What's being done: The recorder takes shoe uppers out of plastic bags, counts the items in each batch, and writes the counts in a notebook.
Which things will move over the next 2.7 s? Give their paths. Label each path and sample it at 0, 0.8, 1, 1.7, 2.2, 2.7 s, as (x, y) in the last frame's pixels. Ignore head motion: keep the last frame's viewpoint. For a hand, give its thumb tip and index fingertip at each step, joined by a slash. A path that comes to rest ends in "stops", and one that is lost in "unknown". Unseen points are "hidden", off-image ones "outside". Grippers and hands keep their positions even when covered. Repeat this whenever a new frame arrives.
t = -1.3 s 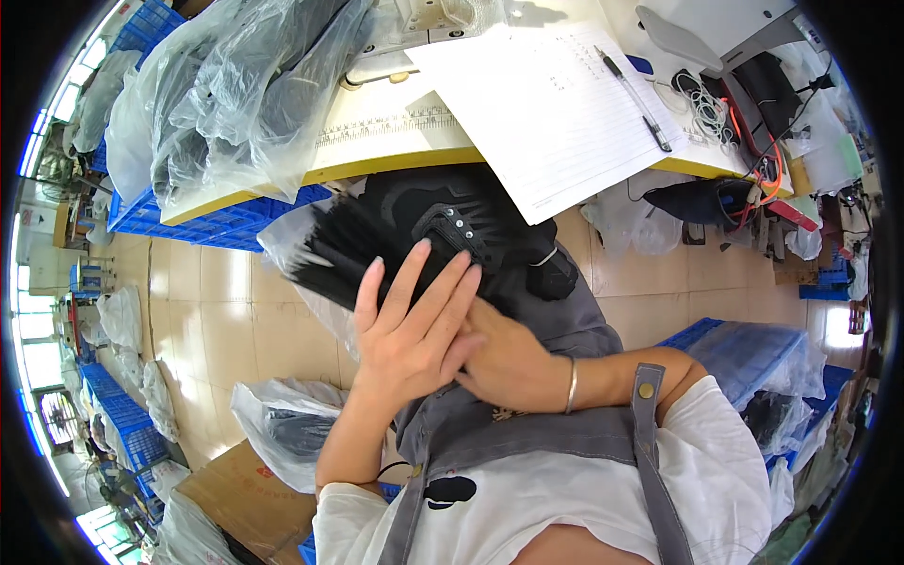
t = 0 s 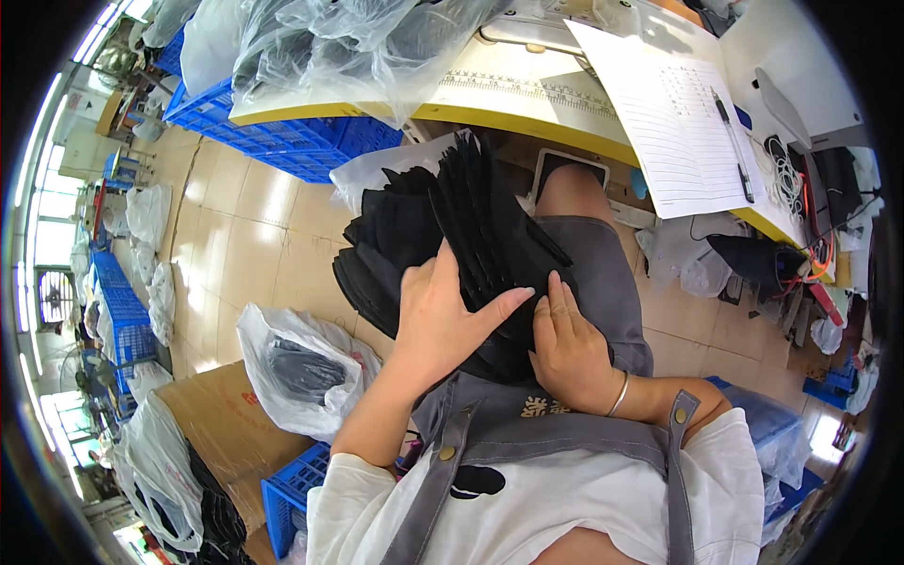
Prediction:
stack of black shoe uppers: (494, 247) (526, 249) (526, 237) (507, 248) (502, 246) (528, 251)
left hand: (512, 297)/(468, 242) (537, 332)/(540, 261) (517, 302)/(520, 244) (478, 282)/(514, 233) (439, 269)/(512, 231) (449, 243)/(542, 235)
right hand: (547, 329)/(547, 300) (556, 357)/(579, 285) (554, 335)/(581, 225) (537, 327)/(546, 214) (532, 328)/(541, 236) (597, 295)/(598, 228)

